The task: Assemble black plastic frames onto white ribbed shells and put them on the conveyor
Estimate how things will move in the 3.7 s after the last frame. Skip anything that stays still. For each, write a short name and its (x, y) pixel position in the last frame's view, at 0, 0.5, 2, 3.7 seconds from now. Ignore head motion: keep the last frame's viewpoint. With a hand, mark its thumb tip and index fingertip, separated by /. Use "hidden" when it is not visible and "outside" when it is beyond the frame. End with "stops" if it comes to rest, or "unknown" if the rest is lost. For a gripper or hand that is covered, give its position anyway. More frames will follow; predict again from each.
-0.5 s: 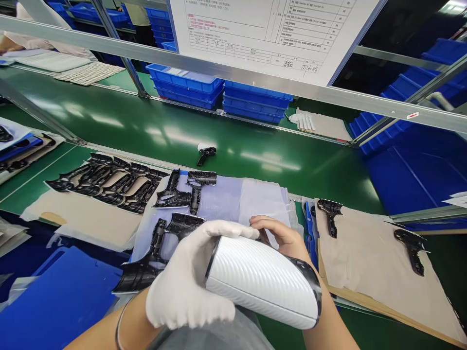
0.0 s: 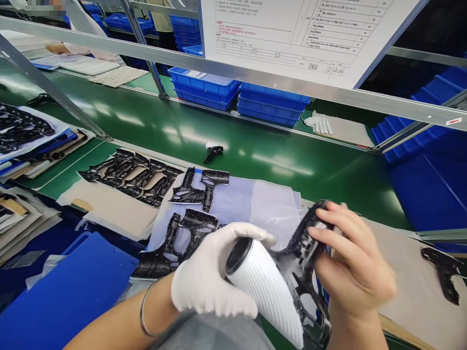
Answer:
black and white ribbed housing: (281, 287) (280, 270) (279, 179) (279, 179)
black and white half shell: (187, 190) (187, 190) (192, 196) (258, 279)
black and white half shell: (213, 183) (213, 183) (213, 183) (292, 279)
left hand: (261, 344)/(265, 240) (257, 255)/(260, 225) (187, 198)/(197, 188) (264, 274)/(254, 256)
right hand: (322, 238)/(313, 228) (324, 254)/(310, 248) unknown

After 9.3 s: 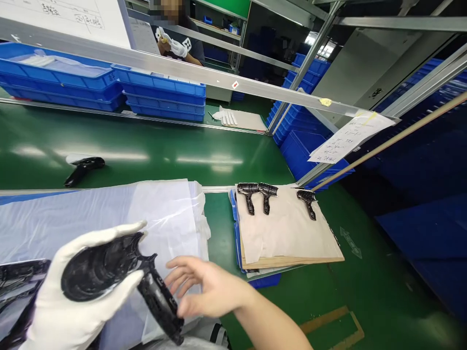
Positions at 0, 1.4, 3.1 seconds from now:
black and white half shell: (120, 267) (220, 201) (202, 200)
black and white half shell: hidden (42, 301) (100, 299)
left hand: (144, 270)/(116, 241) outside outside
right hand: (174, 315)/(166, 265) (214, 211)/(221, 207) (65, 320)/(84, 285)

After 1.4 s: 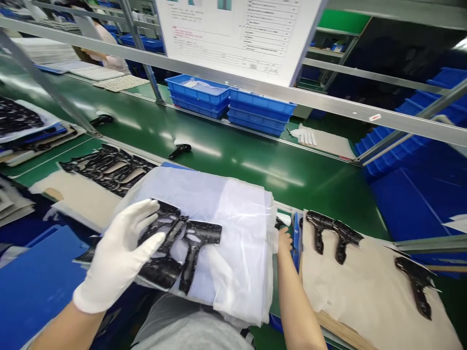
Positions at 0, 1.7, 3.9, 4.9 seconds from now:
black and white half shell: (163, 222) (147, 249) (148, 233) (179, 224)
black and white half shell: (198, 243) (224, 265) (122, 209) (141, 172)
left hand: (165, 227)/(152, 201) (154, 249)/(170, 230) unknown
right hand: (277, 229)/(284, 228) (214, 266)/(213, 246) (179, 245)/(138, 266) (165, 265)/(179, 266)

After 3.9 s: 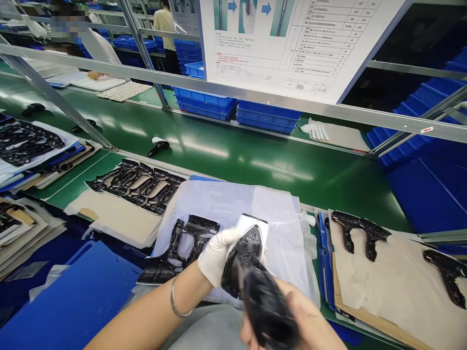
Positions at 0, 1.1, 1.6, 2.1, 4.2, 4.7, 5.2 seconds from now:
black and white half shell: (244, 272) (266, 259) (277, 300) (283, 322) hidden hidden hidden
black and white half shell: (261, 272) (265, 234) (282, 273) (295, 294) (285, 192) (244, 180) (244, 180)
black and white half shell: (163, 262) (163, 262) (163, 262) (163, 262) (173, 261) (162, 233) (163, 225)
black and white half shell: (200, 231) (200, 231) (200, 231) (200, 231) (200, 231) (200, 231) (240, 240)
right hand: (283, 286)/(246, 305) (257, 297)/(253, 289) (261, 297)/(250, 265) (275, 255)/(268, 239) (284, 178)/(285, 173) (183, 261)/(190, 247) (231, 250)/(243, 244)

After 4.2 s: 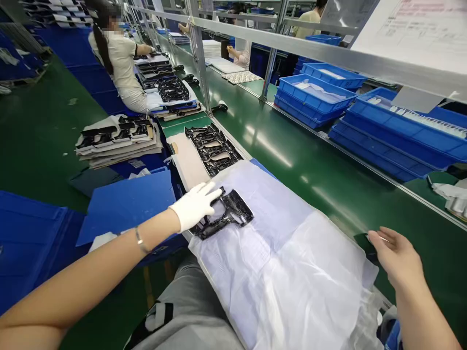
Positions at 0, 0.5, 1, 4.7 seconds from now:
black and white half shell: (367, 246) (337, 182) stops
black and white half shell: (201, 216) (213, 193) (225, 189) (280, 267)
black and white half shell: (232, 211) (232, 211) (264, 250) (301, 235)
left hand: (200, 210)/(208, 216) (207, 173)/(204, 177) (217, 185)/(221, 183) (243, 291)/(274, 196)
right hand: (371, 227)/(374, 224) (207, 223)/(218, 216) (253, 251)/(267, 257) (249, 317)/(239, 279)

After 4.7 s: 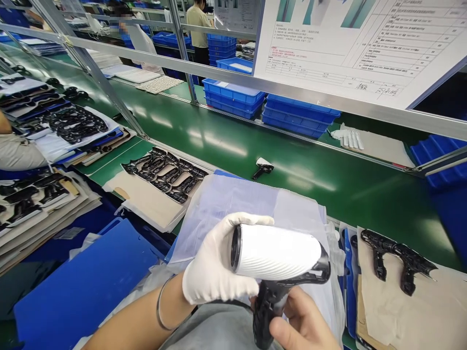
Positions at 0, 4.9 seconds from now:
translucent white liner sheet: (252, 209) (118, 247)
left hand: (270, 308)/(257, 226) (110, 272)/(111, 270)

